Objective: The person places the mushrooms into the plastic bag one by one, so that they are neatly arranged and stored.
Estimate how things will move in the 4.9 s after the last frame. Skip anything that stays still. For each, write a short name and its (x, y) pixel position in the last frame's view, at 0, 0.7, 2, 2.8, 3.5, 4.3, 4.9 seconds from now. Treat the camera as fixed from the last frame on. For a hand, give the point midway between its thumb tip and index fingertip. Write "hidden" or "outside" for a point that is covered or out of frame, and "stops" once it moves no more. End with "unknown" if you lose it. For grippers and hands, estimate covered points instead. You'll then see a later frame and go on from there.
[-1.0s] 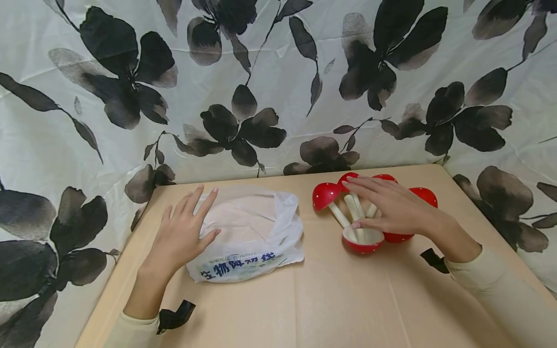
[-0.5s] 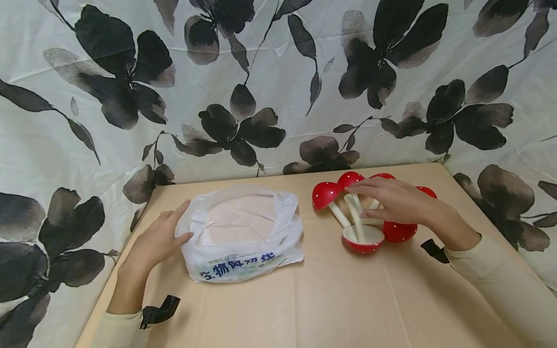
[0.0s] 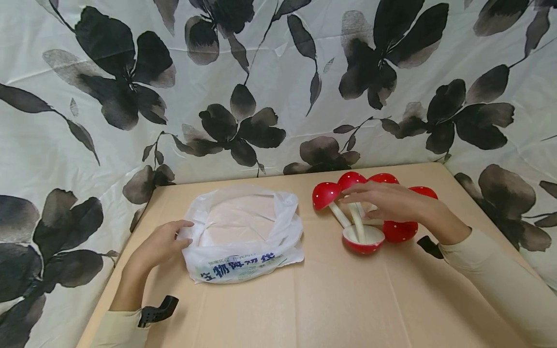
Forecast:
red-capped toy mushroom: (361, 237) (361, 238) (350, 239) (347, 235) (335, 216) (311, 187) (297, 172)
right hand: (353, 215) (360, 218) (359, 225) (358, 224) (350, 216) (326, 196) (309, 187)

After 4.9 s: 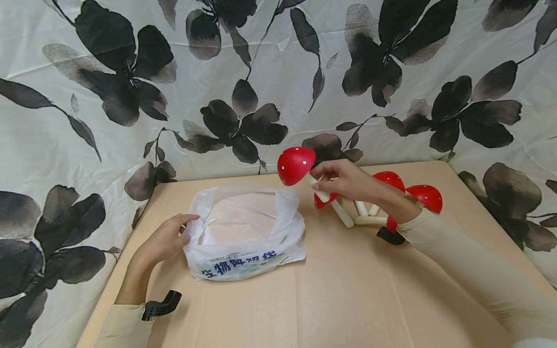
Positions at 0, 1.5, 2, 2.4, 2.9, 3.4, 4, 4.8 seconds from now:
red-capped toy mushroom: (299, 169) (253, 176) (232, 185) (225, 191) (220, 194) (216, 205) stops
right hand: (312, 184) (255, 188) (233, 198) (223, 203) (215, 210) (213, 218) (217, 222) (219, 220)

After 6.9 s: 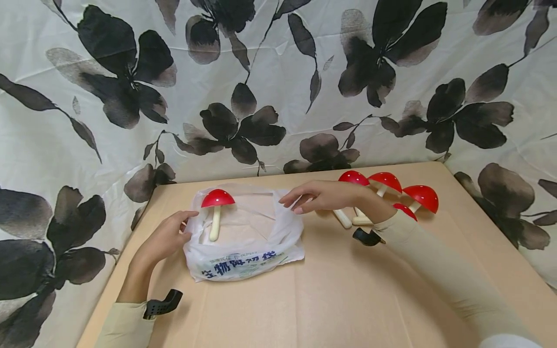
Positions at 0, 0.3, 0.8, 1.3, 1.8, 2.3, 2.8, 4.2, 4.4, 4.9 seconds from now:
red-capped toy mushroom: (328, 201) (328, 201) (328, 201) (328, 201) (328, 201) (328, 201) (328, 201) (327, 199) (327, 198) (325, 189)
right hand: (287, 210) (302, 204) (324, 207) (339, 213) (343, 216) (343, 214) (335, 215) (329, 209) (329, 208) (326, 199)

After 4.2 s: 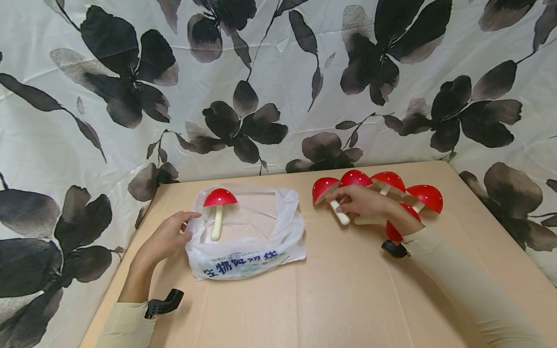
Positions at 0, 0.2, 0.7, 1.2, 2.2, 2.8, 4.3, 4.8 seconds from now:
red-capped toy mushroom: (331, 197) (330, 195) (328, 187) (322, 180) (287, 175) (266, 181) (249, 195) (250, 196)
right hand: (332, 207) (332, 205) (329, 196) (322, 190) (285, 187) (264, 191) (244, 205) (239, 206)

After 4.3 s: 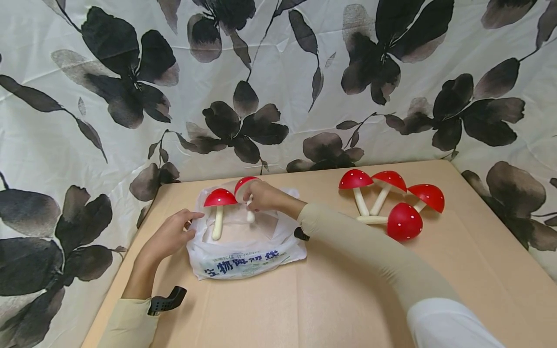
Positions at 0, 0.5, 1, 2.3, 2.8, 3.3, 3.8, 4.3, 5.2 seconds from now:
right hand: (243, 205) (239, 206) (241, 210) (254, 209) (256, 207) (241, 215) (243, 213) (242, 214) (247, 217)

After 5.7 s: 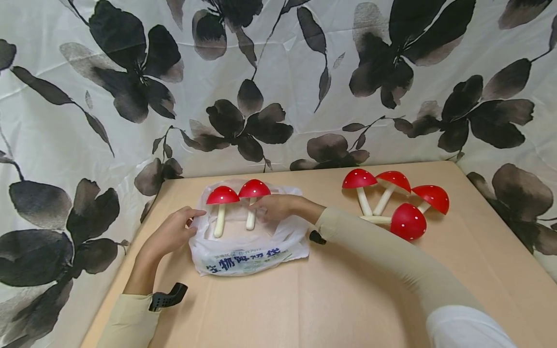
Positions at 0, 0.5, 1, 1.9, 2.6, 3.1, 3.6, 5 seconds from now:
right hand: (252, 215) (258, 218) (251, 214) (252, 219) (258, 223) (272, 214) (301, 204) (364, 201)

